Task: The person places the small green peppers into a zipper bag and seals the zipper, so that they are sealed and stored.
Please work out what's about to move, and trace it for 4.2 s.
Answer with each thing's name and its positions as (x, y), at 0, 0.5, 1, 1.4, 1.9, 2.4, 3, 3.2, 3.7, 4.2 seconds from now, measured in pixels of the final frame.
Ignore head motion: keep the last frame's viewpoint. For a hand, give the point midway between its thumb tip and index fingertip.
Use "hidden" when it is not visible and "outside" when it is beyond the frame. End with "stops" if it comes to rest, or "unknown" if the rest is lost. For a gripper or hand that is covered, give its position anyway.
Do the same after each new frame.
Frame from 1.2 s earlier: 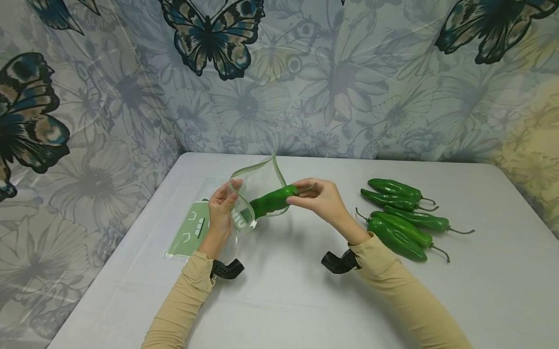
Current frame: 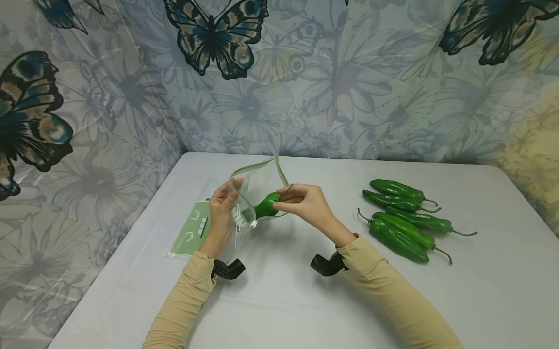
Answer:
right hand: (284, 201) (276, 200) (275, 198) (290, 198) (319, 206) (348, 209) (373, 213) (379, 215) (385, 225) (385, 229)

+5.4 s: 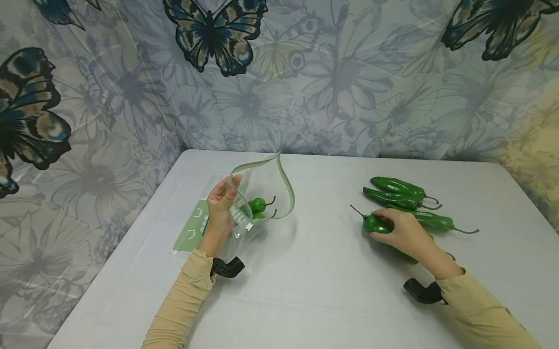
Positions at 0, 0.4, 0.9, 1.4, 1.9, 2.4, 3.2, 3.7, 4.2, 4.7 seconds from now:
dark green curved pepper: (388, 236) (385, 236) (381, 234) (372, 226) (364, 216) (351, 206) (323, 181) (309, 173) (292, 175) (279, 180)
right hand: (381, 225) (380, 222) (378, 219) (375, 211) (373, 204) (364, 194) (343, 176) (333, 168) (314, 170) (296, 174)

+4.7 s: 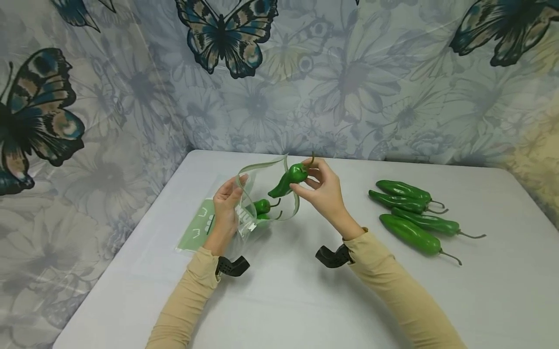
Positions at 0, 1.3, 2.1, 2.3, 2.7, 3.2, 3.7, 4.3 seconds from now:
dark green curved pepper: (288, 180) (269, 185) (259, 198) stops
right hand: (304, 175) (280, 179) (276, 182) (277, 182) (288, 186) (312, 189) (350, 184) (399, 179)

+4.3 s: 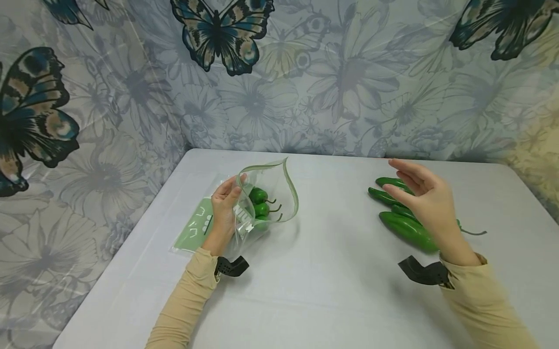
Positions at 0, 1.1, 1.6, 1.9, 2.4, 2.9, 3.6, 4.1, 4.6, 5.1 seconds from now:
plump bright green pepper: (408, 231) (408, 231) (408, 231) (408, 231) (408, 231) (414, 231) (415, 226) (408, 222) (397, 214) (380, 201)
right hand: (398, 177) (453, 226) (448, 234) (447, 236) (445, 239) (442, 240) (444, 234) (438, 229) (427, 219) (414, 208)

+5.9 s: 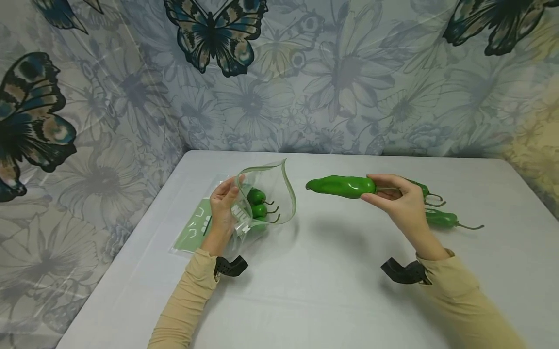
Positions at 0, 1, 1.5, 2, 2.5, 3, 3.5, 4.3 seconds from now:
plump bright green pepper: (341, 186) (291, 196) (276, 201) (270, 205) (264, 210) (262, 210) (262, 211) (259, 214)
right hand: (375, 188) (319, 194) (302, 197) (290, 203) (280, 206) (276, 208) (274, 211) (268, 212)

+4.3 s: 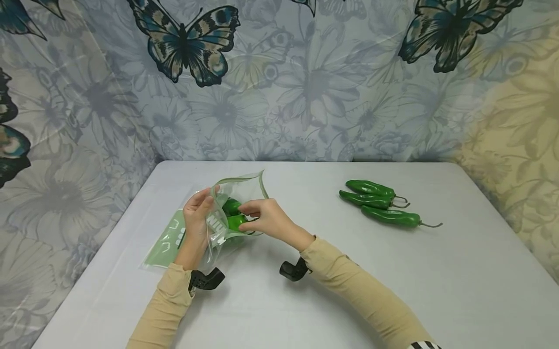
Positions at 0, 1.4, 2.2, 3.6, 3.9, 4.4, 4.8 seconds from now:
right hand: (245, 220) (320, 204) (365, 205) (423, 193) (425, 195) (425, 200) (423, 206)

